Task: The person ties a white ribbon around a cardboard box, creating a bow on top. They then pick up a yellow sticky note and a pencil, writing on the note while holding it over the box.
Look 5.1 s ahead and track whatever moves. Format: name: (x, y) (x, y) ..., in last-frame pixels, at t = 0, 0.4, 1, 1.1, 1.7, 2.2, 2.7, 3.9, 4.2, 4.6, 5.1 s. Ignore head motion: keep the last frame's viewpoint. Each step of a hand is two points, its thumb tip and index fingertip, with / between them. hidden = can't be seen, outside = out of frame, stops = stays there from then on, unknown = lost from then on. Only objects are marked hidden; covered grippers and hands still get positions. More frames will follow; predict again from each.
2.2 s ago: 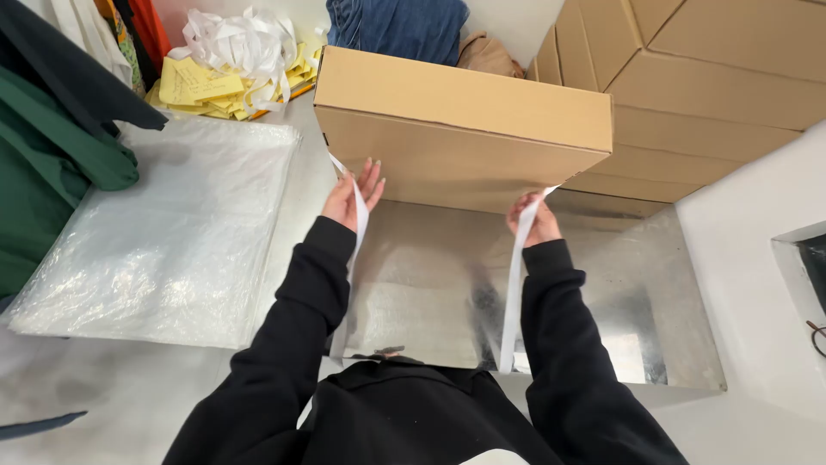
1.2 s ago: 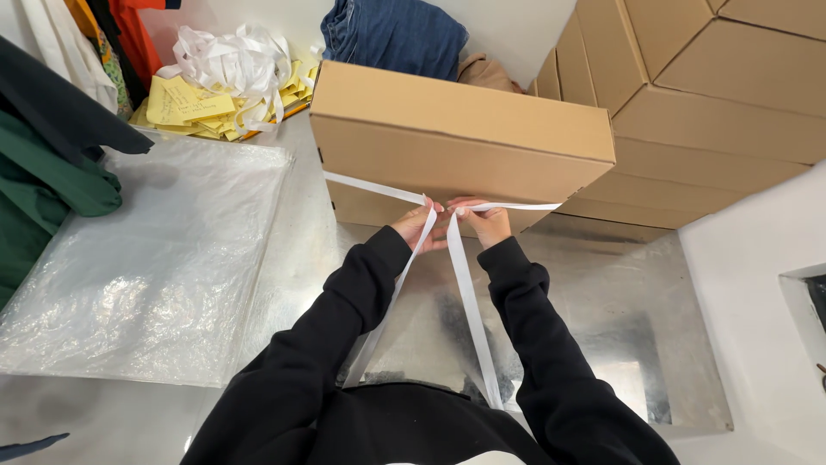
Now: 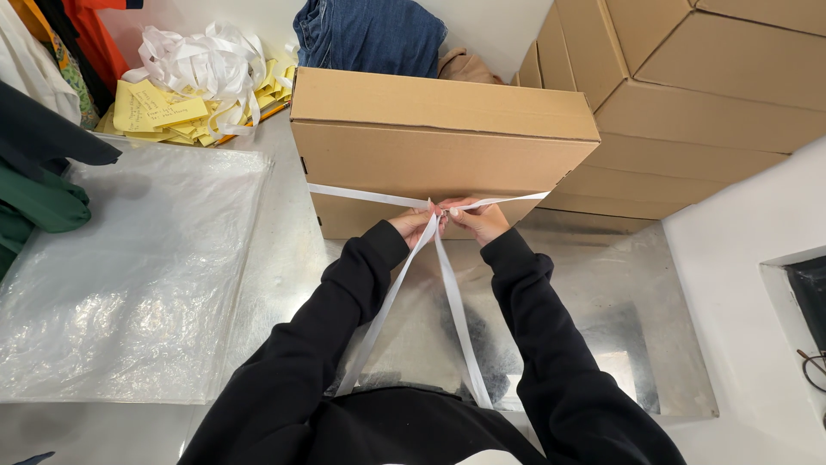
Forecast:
brown cardboard box: (441, 151) (441, 151) (441, 151) (441, 151) (441, 151) (441, 151) (441, 151) (454, 150) (456, 152) stops
long white ribbon: (434, 217) (439, 218) (444, 210) (444, 210) (441, 205) (441, 204) (449, 197) (443, 186) (448, 191) (448, 191) (455, 189)
left hand: (438, 204)/(443, 211) (452, 206)/(443, 215) (452, 203)/(438, 209) (452, 201)/(438, 209) (443, 199)/(434, 208) (437, 206)/(428, 211) (417, 211)/(429, 204) (443, 120)/(456, 119) (463, 121)/(472, 125) (455, 115)/(466, 118) (479, 77)/(485, 84)
right hand: (442, 207)/(441, 203) (443, 220)/(445, 218) (476, 242)/(476, 237) (492, 243)/(492, 239) (431, 213)/(433, 202) (451, 207)/(452, 204) (461, 194)/(460, 194) (451, 199)/(452, 210) (427, 204)/(429, 212) (424, 214)/(429, 215) (436, 221)/(442, 217)

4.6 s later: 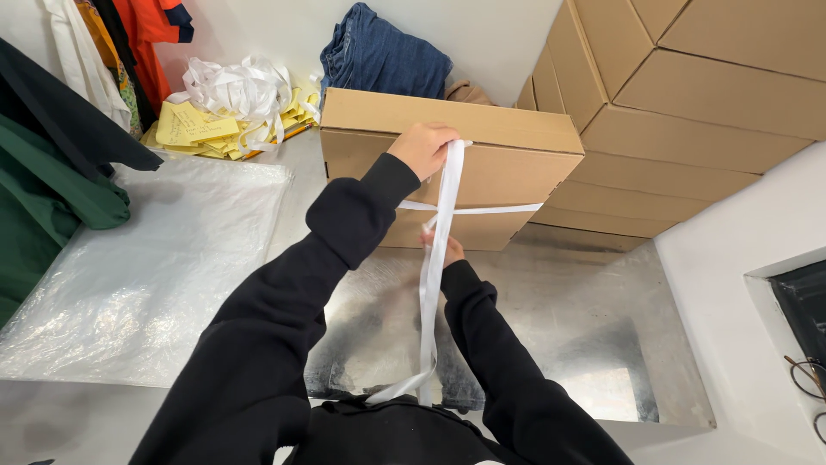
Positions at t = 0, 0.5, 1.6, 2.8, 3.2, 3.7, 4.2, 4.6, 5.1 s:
brown cardboard box: (449, 169) (453, 169) (452, 170) (448, 175) (454, 182) (377, 171) (330, 323) (315, 365) (357, 374)
long white ribbon: (444, 211) (451, 209) (449, 207) (447, 212) (460, 216) (355, 208) (415, 288) (363, 291) (394, 283)
left hand: (450, 141)/(460, 144) (471, 108)/(477, 114) (456, 112)/(449, 115) (473, 138)/(465, 114) (471, 181)/(463, 120) (299, 189)/(285, 103) (235, 301)/(224, 224) (221, 331)/(264, 295) (316, 327)/(340, 312)
right hand: (423, 232)/(428, 234) (434, 240)/(440, 237) (450, 248)/(459, 247) (464, 256)/(456, 247) (467, 265)/(456, 259) (481, 224)/(438, 241) (483, 175)/(440, 195) (449, 142)/(424, 155) (424, 190)/(407, 189)

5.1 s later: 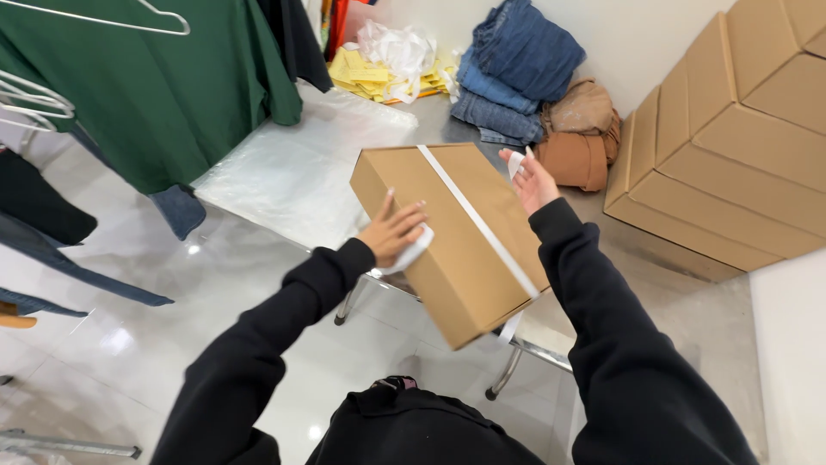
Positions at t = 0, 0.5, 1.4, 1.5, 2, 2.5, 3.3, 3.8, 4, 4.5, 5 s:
brown cardboard box: (454, 236) (515, 233) (517, 246) stops
long white ribbon: (478, 222) (539, 231) (542, 249) (545, 251) (544, 254) (523, 253) (528, 259) (518, 247) stops
left hand: (403, 239)/(428, 229) (490, 300)/(517, 275) (524, 283)/(529, 274) (526, 277)/(531, 274) (527, 268)/(538, 267) (516, 259)/(522, 257) (518, 259)/(525, 260) (522, 260)/(515, 258) (520, 253)/(514, 252) (510, 241)/(513, 241) (518, 247)/(511, 240)
right hand: (527, 150)/(511, 149) (542, 219)/(544, 210) (543, 249)/(544, 249) (548, 249)/(544, 248) (543, 251)/(543, 246) (557, 252)/(556, 243) (565, 282)/(542, 264) (590, 323)/(587, 324) (541, 361)/(537, 380) (481, 269)/(487, 264) (563, 276)/(548, 276)

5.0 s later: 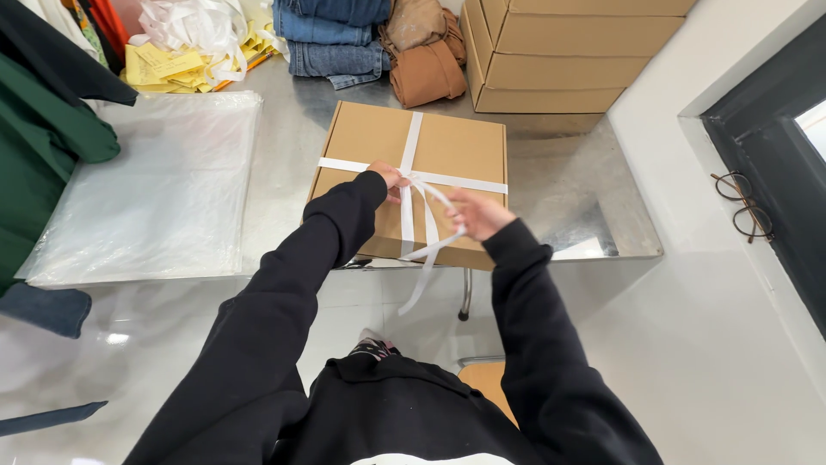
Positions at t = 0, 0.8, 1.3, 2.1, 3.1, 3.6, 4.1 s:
long white ribbon: (408, 178) (413, 178) (421, 183) (428, 183) (427, 188) stops
left hand: (410, 182)/(404, 178) (414, 179)/(409, 181) (424, 189)/(425, 189) (430, 183)/(433, 178) stops
right hand: (452, 191)/(442, 197) (476, 213)/(490, 214) (416, 167)/(424, 166) (426, 170)/(430, 166) (439, 121)/(438, 122) (452, 124)/(452, 123) (428, 142)/(423, 143)

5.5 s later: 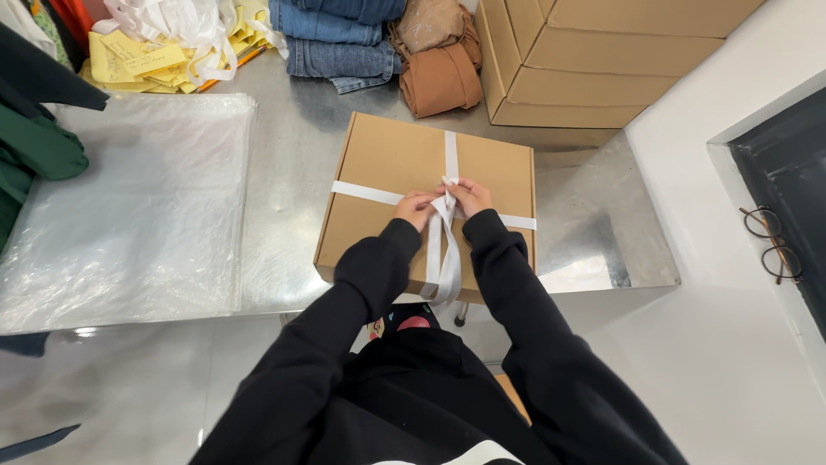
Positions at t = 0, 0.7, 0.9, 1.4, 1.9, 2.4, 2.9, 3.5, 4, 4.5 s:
left hand: (440, 202)/(442, 197) (426, 184)/(431, 184) (429, 183)/(433, 182) (438, 179)/(443, 182) (435, 179)/(440, 178) (446, 154)/(448, 157) (428, 154)/(425, 156) (447, 170)/(444, 154) (447, 207)/(441, 199) (461, 199)/(453, 201)

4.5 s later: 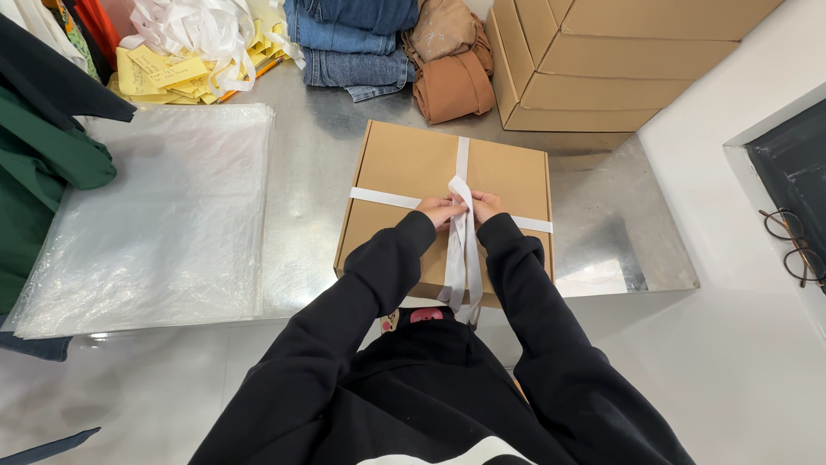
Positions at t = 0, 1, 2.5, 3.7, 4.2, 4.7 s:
left hand: (472, 207)/(464, 209) (445, 211)/(432, 205) (456, 208)/(464, 200) (455, 177)/(466, 205) (459, 185)/(473, 207) (460, 188)/(455, 211)

